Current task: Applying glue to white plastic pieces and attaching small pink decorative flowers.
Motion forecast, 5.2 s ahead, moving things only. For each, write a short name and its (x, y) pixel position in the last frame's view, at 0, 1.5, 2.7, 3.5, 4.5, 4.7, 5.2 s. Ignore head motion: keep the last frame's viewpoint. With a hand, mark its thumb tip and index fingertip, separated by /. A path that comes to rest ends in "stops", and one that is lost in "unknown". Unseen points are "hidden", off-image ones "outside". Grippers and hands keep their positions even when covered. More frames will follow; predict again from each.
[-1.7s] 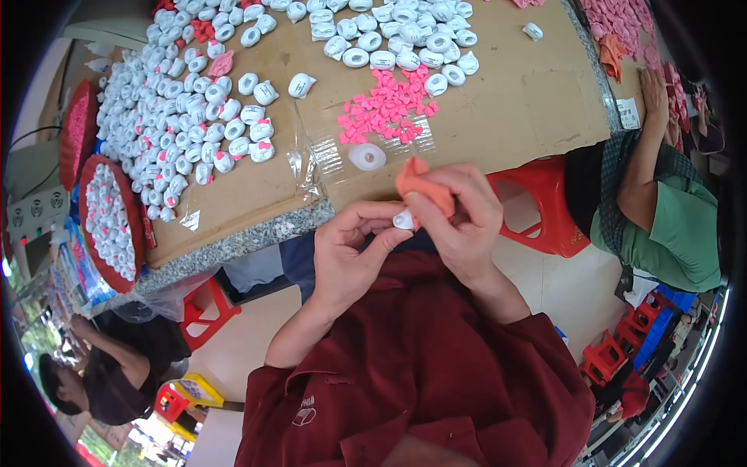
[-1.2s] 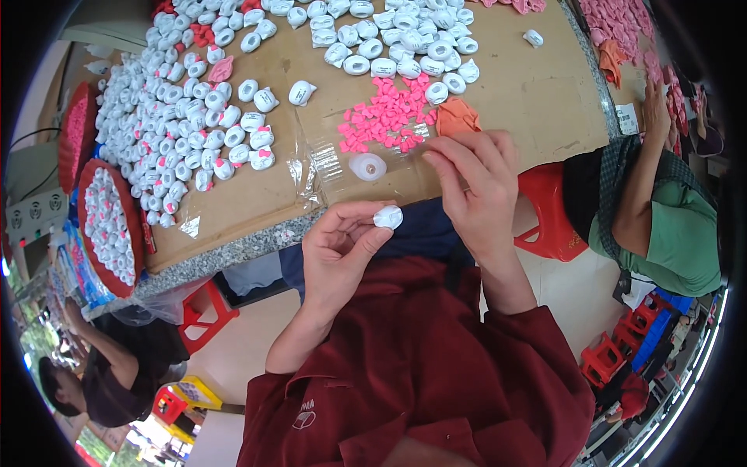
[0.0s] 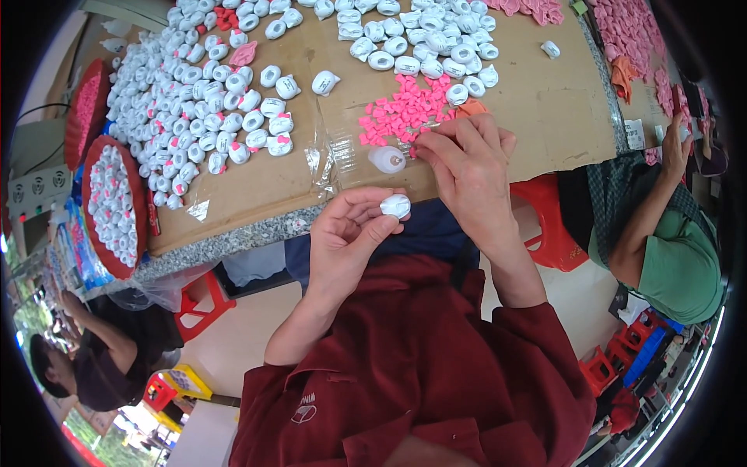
white plastic piece: (396, 207) (402, 211) (389, 206) (290, 161) hidden hidden hidden
white plastic piece: (326, 83) (326, 83) (326, 83) (326, 83) (326, 83) (321, 79) (284, 87)
left hand: (391, 220)/(388, 192) (399, 228)/(394, 200) (384, 215)/(384, 188) (302, 167)/(288, 149) (348, 24)/(328, 10) (330, 84)/(322, 67) (257, 46)/(250, 31)
right hand: (430, 154)/(428, 140) (419, 210)/(426, 196) (404, 209)/(405, 197) (413, 200)/(422, 188) (402, 186)/(420, 154) (385, 183)/(401, 144) (389, 179)/(399, 149)

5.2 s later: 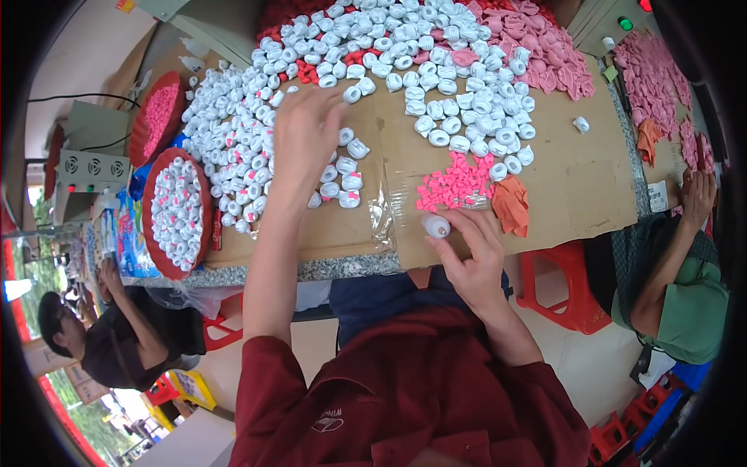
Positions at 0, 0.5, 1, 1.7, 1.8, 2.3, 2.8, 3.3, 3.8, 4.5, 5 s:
glue bottle: (435, 225) (479, 245) (471, 258) (481, 250) (472, 242) (436, 226) (436, 226) (436, 226) (436, 226) (492, 244) (484, 255)
white plastic piece: hidden (387, 195) (400, 229) (395, 228) (394, 232) (394, 245) (415, 255) (432, 266) (410, 239) (385, 208) (368, 187)
white plastic piece: hidden hidden hidden hidden hidden hidden hidden hidden hidden (415, 177) (413, 224)
small pink flower: hidden (453, 222) (453, 222) (453, 222) (453, 222) (453, 222) (463, 240) (440, 268) (416, 241) hidden hidden
left hand: (335, 107)/(330, 92) (374, 196)/(381, 171) (391, 240)/(394, 214) (389, 241)/(391, 214) (389, 245)/(389, 218) (388, 255)/(390, 229) (407, 268)/(411, 242) (427, 276)/(435, 254) (400, 246)/(405, 228) (414, 187)/(415, 159) (407, 236)/(408, 205)
right hand: (435, 238)/(446, 214) (461, 261)/(478, 227) (459, 270)/(469, 242) (464, 264)/(475, 235) (460, 257)/(471, 228) (471, 234)/(477, 218) (468, 243)/(468, 237) (449, 270)/(454, 260) (443, 255)/(450, 249) (478, 258)/(494, 229) (467, 268)/(478, 242)

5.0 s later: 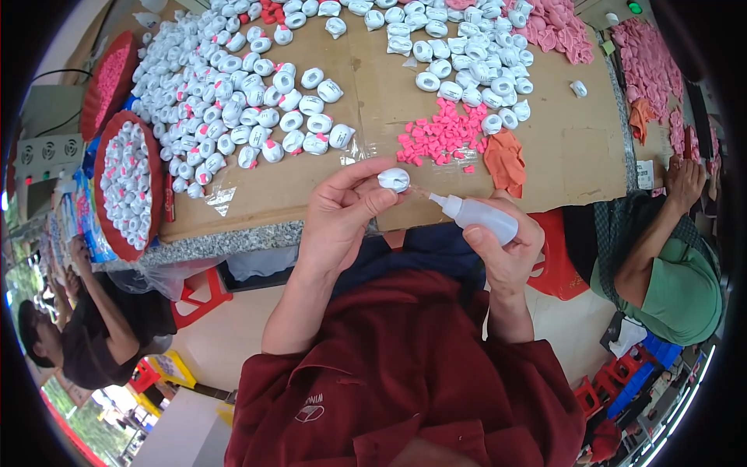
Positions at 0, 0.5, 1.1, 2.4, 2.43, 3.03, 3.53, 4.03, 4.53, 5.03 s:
orange cloth: (504, 161) (504, 161) (504, 161) (532, 168) (529, 161) (527, 155) stops
glue bottle: (481, 218) (480, 217) (473, 198) (441, 180) (441, 180) (441, 180) (441, 180) (441, 180) (455, 189) (502, 235)
white plastic piece: (394, 180) (391, 183) (387, 186) (457, 234) (456, 232) (438, 225) (441, 234) (419, 214) (389, 186) (356, 156)
white plastic piece: hidden hidden hidden hidden hidden (430, 81) (430, 81) (430, 81) (429, 77) (410, 193)
small pink flower: (469, 169) (469, 169) (469, 169) (469, 169) (469, 169) (463, 202) (456, 231) (430, 216) hidden hidden
right hand: (458, 232)/(471, 203) (459, 232)/(472, 203) (456, 210)/(474, 176) (524, 183)/(546, 171) (530, 181)/(553, 170) (474, 217)/(478, 203) (460, 236)/(463, 221) (445, 224)/(453, 214) (440, 199)/(458, 173) (474, 245)/(491, 215)

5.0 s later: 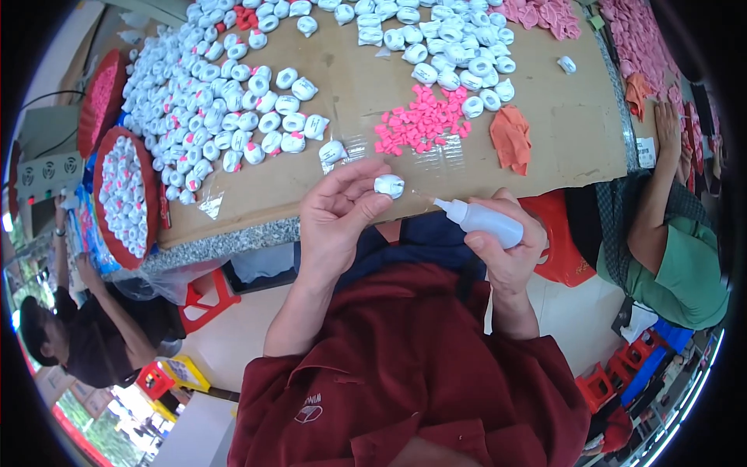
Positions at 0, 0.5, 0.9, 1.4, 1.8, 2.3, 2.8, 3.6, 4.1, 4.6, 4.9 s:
glue bottle: (486, 223) (475, 218) (483, 208) (424, 175) (424, 175) (424, 175) (424, 175) (493, 188) (491, 203) (490, 202) (479, 185)
white plastic piece: (389, 186) (384, 185) (381, 184) (376, 200) (391, 207) (423, 226) (390, 201) hidden hidden hidden hidden
white plastic piece: hidden hidden hidden (423, 75) (423, 75) (423, 75) (423, 75) (416, 75) (401, 160) (398, 159) (362, 146)
small pink flower: hidden hidden hidden hidden hidden (431, 228) (397, 201) hidden hidden hidden hidden
left hand: (384, 198)/(379, 164) (383, 199)/(376, 169) (380, 201)/(373, 171) (373, 215)/(366, 189) (387, 222)/(382, 194) (418, 239)/(425, 217) (387, 213)/(392, 196) (410, 81)/(414, 63) (392, 167)/(398, 139) (390, 168)/(394, 142) (363, 162)/(361, 136)
right hand: (460, 235)/(475, 202) (454, 232)/(465, 202) (458, 224)/(471, 191) (449, 185)/(454, 159) (466, 163)/(464, 154) (440, 229)/(445, 218) (428, 218)/(436, 209) (468, 202)/(490, 168) (469, 214)/(483, 183) (469, 210)/(483, 181) (461, 199)/(476, 165)

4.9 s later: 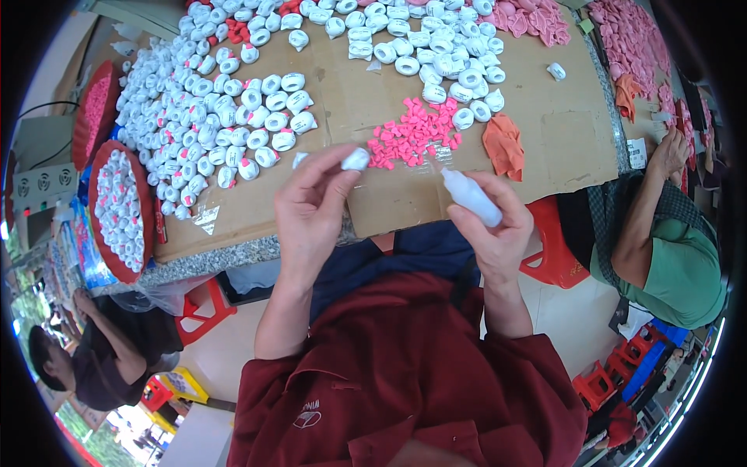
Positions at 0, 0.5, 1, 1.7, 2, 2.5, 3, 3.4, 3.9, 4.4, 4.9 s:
glue bottle: (472, 197) (407, 185) (407, 185) (407, 185) (407, 185) (407, 185) (422, 189) (450, 201) (458, 225) stops
white plastic piece: (356, 160) (367, 212) (396, 222) (420, 234) (413, 232) (304, 135) stops
white plastic piece: hidden hidden hidden hidden hidden hidden (360, 83) (354, 158) (356, 189) stops
white plastic piece: hidden hidden hidden hidden hidden hidden (384, 79) (352, 97) stops
small pink flower: hidden hidden hidden hidden (421, 237) hidden hidden hidden (316, 138) stops
left hand: (357, 176)/(355, 149) (362, 224)/(362, 196) (390, 235)/(390, 206) (409, 248)/(414, 228) (404, 243)/(408, 225) (314, 167)/(310, 144) (368, 88)/(374, 66) (356, 166)/(354, 139) (345, 197)/(349, 171) stops
right hand: (454, 211)/(469, 176) (467, 170)/(468, 156) (466, 156)/(463, 149) (431, 241)/(436, 225) (422, 238)/(432, 227) (416, 210)/(442, 175) (414, 198)/(427, 175) (434, 214)/(445, 181) (435, 239)/(447, 200) stops

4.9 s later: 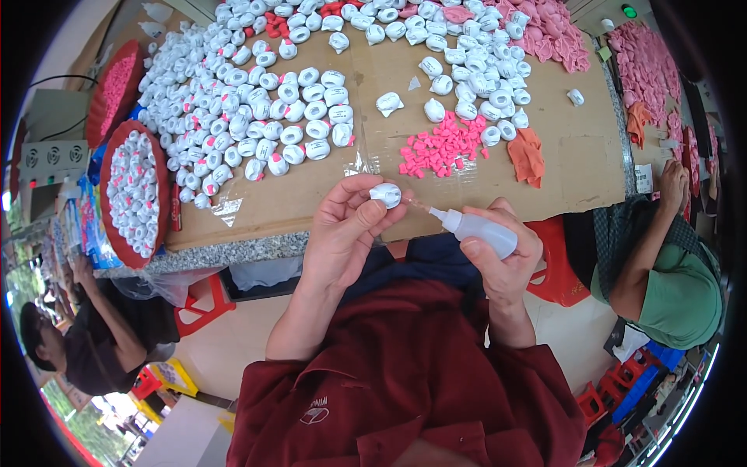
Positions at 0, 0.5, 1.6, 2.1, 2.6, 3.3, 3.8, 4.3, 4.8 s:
glue bottle: (481, 232) (425, 193) (421, 195) (421, 195) (421, 195) (421, 195) (421, 195) (479, 219) (478, 234)
white plastic piece: (386, 195) (382, 214) (420, 245) (431, 245) (422, 236) (390, 220) (363, 188) (333, 153) (333, 153)
white plastic piece: (390, 104) (390, 104) (390, 104) (390, 104) (390, 104) (390, 104) (390, 102) (389, 202) (391, 203)
small pink flower: hidden hidden hidden (438, 251) (429, 240) (398, 225) (369, 189) (338, 151) (338, 151)
left hand: (378, 203)/(379, 177) (374, 229)/(374, 198) (407, 250)/(417, 228) (420, 257)/(429, 240) (412, 249)/(418, 229) (395, 233)/(387, 211) (379, 114)/(380, 91) (387, 211)/(384, 179) (387, 215)/(387, 187)
right hand: (461, 244)/(469, 208) (426, 212)/(435, 183) (438, 253)/(439, 238) (440, 255)/(463, 208) (460, 227)/(482, 194) (530, 169)/(539, 159) (443, 213)/(458, 184) (464, 232)/(474, 197) (458, 246)/(463, 210)

